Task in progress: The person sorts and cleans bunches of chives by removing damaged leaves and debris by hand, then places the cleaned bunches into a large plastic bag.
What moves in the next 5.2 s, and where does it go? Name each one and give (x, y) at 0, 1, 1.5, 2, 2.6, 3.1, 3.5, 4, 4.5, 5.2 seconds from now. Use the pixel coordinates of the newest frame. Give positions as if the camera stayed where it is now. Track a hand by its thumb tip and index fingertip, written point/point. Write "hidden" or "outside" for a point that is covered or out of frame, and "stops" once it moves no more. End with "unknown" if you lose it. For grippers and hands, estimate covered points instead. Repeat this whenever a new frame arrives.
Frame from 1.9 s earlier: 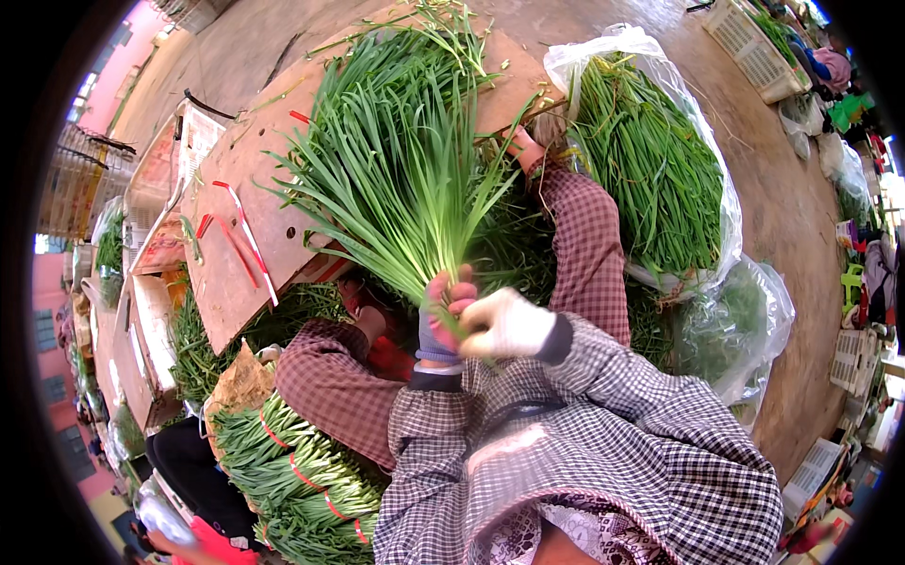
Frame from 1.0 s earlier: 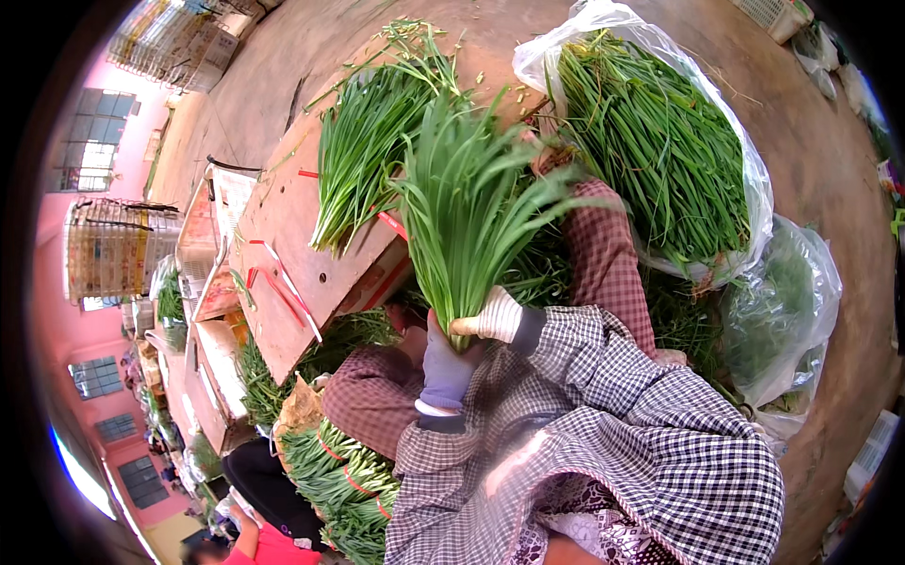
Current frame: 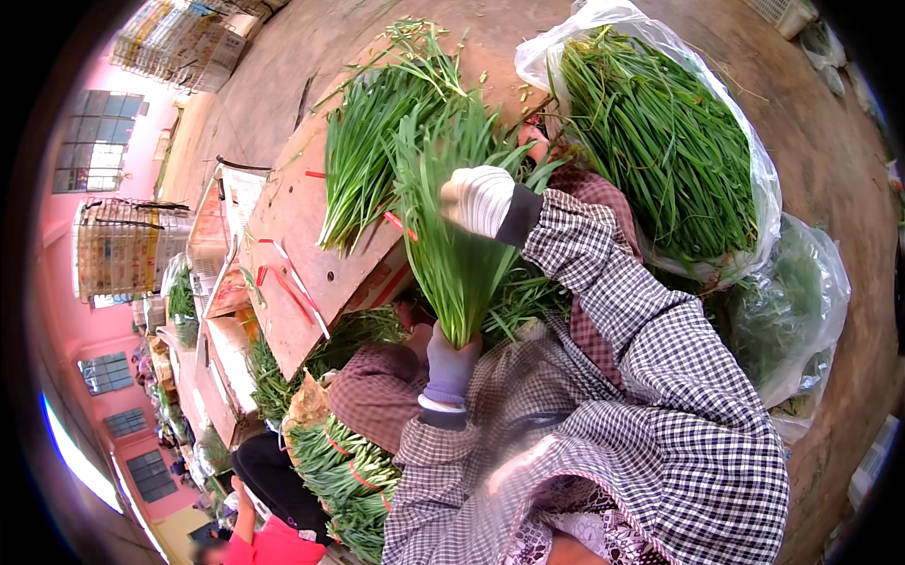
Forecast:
bunch of cleaned green chives: (455, 240) (294, 99) (384, 152) (367, 156) (372, 160) (375, 159) (377, 157) (377, 160) (376, 161) (368, 164)
left hand: (475, 331)/(458, 316) (302, 182)/(294, 172) (367, 248)/(326, 210) (340, 237)/(312, 219) (317, 239)/(314, 226) (336, 236)/(324, 220) (339, 224)/(327, 210) (298, 257)/(300, 249) (283, 309)/(284, 301) (317, 240)/(303, 236)
right hand: (450, 209)/(454, 201) (541, 174)/(545, 171) (410, 213)/(409, 205) (342, 197)/(343, 195) (349, 202)/(342, 201) (349, 203)/(350, 203) (348, 204)/(349, 204) (352, 203)/(348, 204) (348, 203)/(346, 202) (437, 232)/(434, 227)

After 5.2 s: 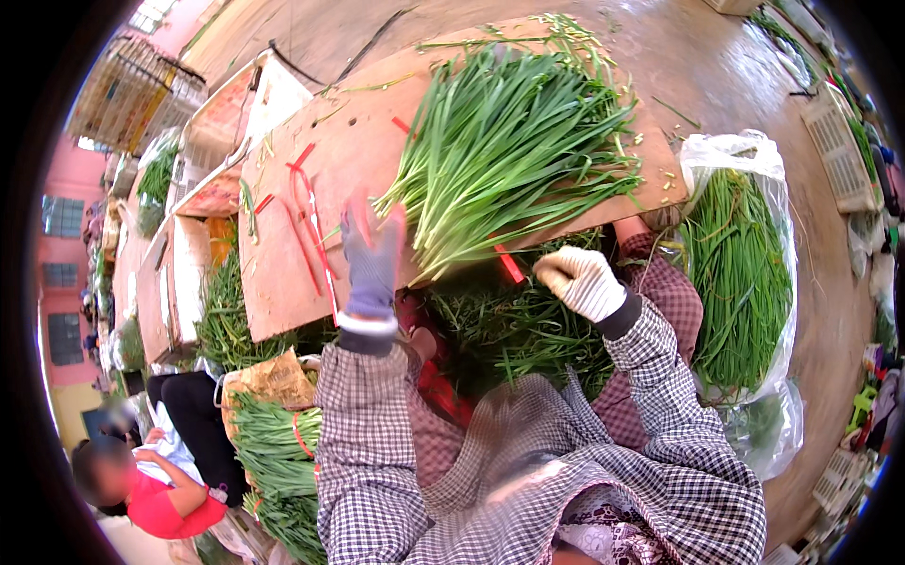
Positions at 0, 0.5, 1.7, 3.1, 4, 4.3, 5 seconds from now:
bunch of cleaned green chives: (502, 155) (509, 141) (496, 136) (516, 121) (522, 133) stops
a few loose chive stalks: hidden hidden (606, 101) (621, 119) (701, 205) (672, 262) (652, 259)
left hand: (399, 210)/(370, 190) (417, 199)/(405, 167) (435, 177)/(405, 151) (448, 212)/(430, 144) (543, 231)/(534, 171) (629, 246)/(636, 249) (602, 304)/(597, 308)
right hand: (545, 273)/(543, 266) (517, 231)/(526, 229) (470, 168)/(466, 155) (619, 149)/(640, 131) (675, 232)/(669, 221) (648, 279)/(630, 282) (610, 291)/(608, 291)

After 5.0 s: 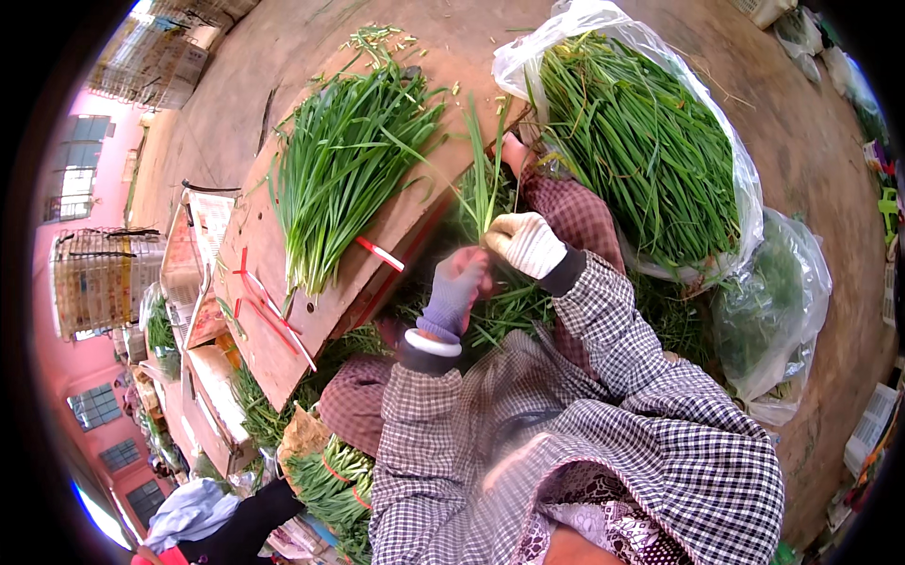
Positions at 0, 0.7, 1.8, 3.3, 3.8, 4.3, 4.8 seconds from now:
bunch of cleaned green chives: (344, 167) (344, 167) (344, 167) (344, 167) (332, 185) (339, 186) (350, 163)
a few loose chive stalks: (484, 191) (331, 222) (404, 175) (445, 194) (318, 194) hidden hidden
left hand: (483, 253)/(490, 258) (355, 264)/(360, 240) (424, 222)/(437, 217) (413, 280)/(408, 275) (296, 292)/(270, 272) (298, 296)/(287, 291) (298, 299)/(282, 295)
right hand: (486, 238)/(490, 238) (418, 110)/(430, 100) (455, 231)/(459, 228) (429, 206)/(423, 192) (329, 190)/(335, 177) (377, 148)/(389, 124) (466, 142)/(474, 128)

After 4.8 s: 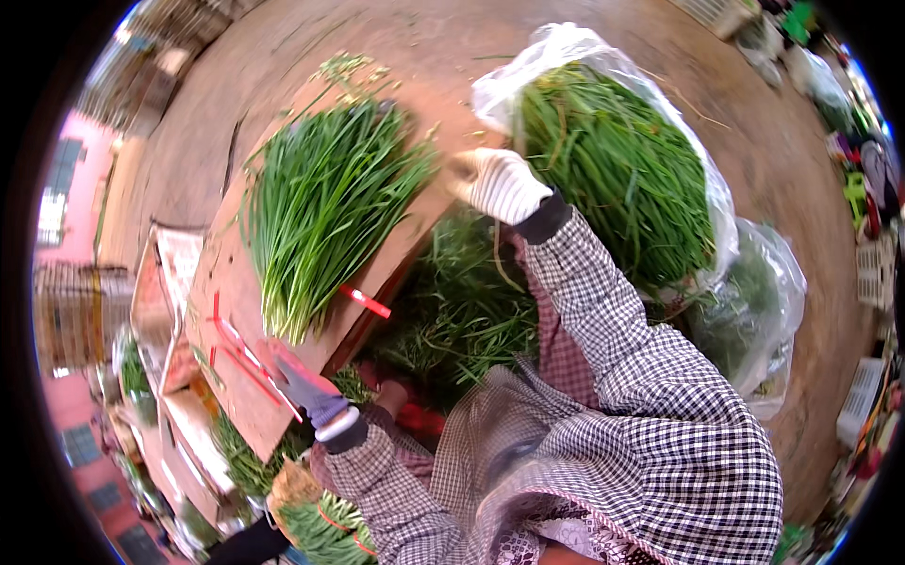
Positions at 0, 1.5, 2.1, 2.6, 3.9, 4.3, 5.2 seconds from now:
bunch of chives with yellowish stems: hidden (604, 165) (580, 177) (608, 161) (625, 181) (621, 197) (621, 205)
left hand: (279, 345)/(260, 339) (518, 150)/(519, 142) (486, 339)/(475, 312) (588, 103)/(558, 88) (602, 121)/(572, 81) (601, 143)/(570, 101) (597, 156)/(558, 109)
right hand: (454, 180)/(461, 164) (611, 181)/(617, 149) (554, 150)/(559, 100) (616, 162)/(634, 112) (614, 143)/(619, 108) (610, 154)/(613, 141) (608, 161)/(607, 137)

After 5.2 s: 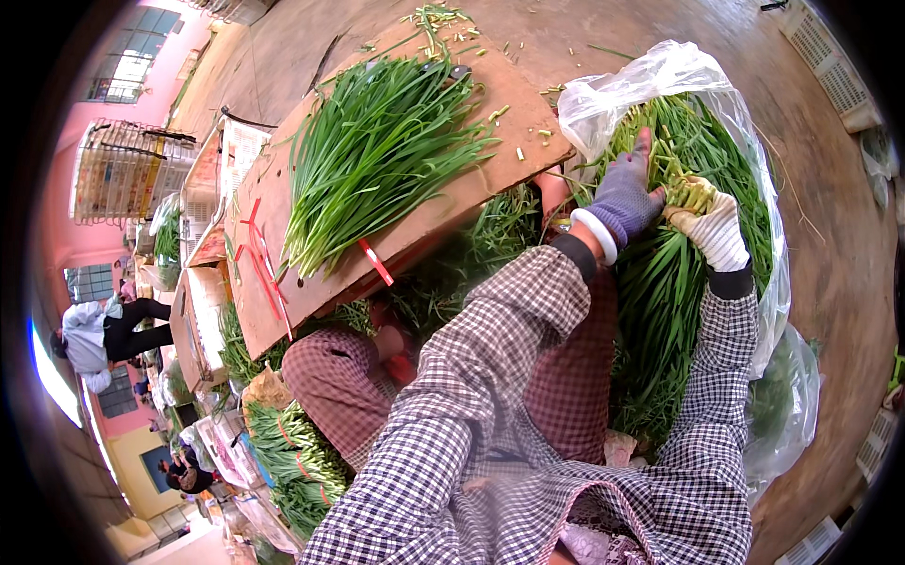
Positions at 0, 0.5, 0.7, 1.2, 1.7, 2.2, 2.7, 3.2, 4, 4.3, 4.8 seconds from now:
bunch of chives with yellowish stems: (667, 261) (664, 264) (675, 255) (792, 237) hidden (366, 402) (510, 266) (343, 79) (428, 34) (450, 17) (319, 45)
left hand: (662, 197)/(636, 130) (665, 200)/(629, 128) (646, 201)/(619, 134) (636, 202)/(614, 146) (592, 508)/(642, 408) (219, 308)/(347, 144) (294, 188)/(323, 146) (311, 6)/outside outside outside (336, 19)/outside

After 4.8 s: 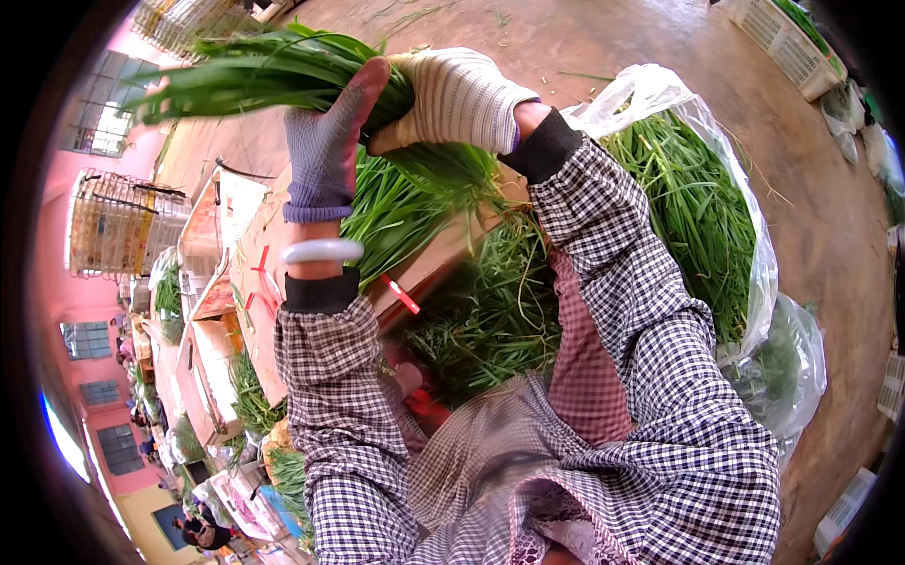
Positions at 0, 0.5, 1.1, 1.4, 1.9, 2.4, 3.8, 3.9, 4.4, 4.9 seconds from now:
bunch of chives with yellowish stems: (361, 92) (316, 189) (381, 457) (388, 463) (386, 466) (414, 487) (388, 479) (391, 479) (393, 480) (358, 456)
left hand: (382, 70)/(375, 52) (233, 127)/(256, 95) (317, 494)/(325, 475) (341, 505)/(337, 496) (339, 508)/(338, 501) (380, 528)/(378, 524) (345, 526)/(339, 521) (345, 524)/(341, 520) (343, 522)/(335, 510) (308, 504)/(314, 499)
right hand: (376, 145)/(404, 101) (507, 136)/(507, 62) (460, 429)/(453, 419) (473, 431)/(471, 417) (482, 384)/(481, 334) (454, 396)/(455, 392) (464, 369)/(465, 360) (429, 387)/(435, 376) (446, 402)/(450, 378) (480, 366)/(486, 350)

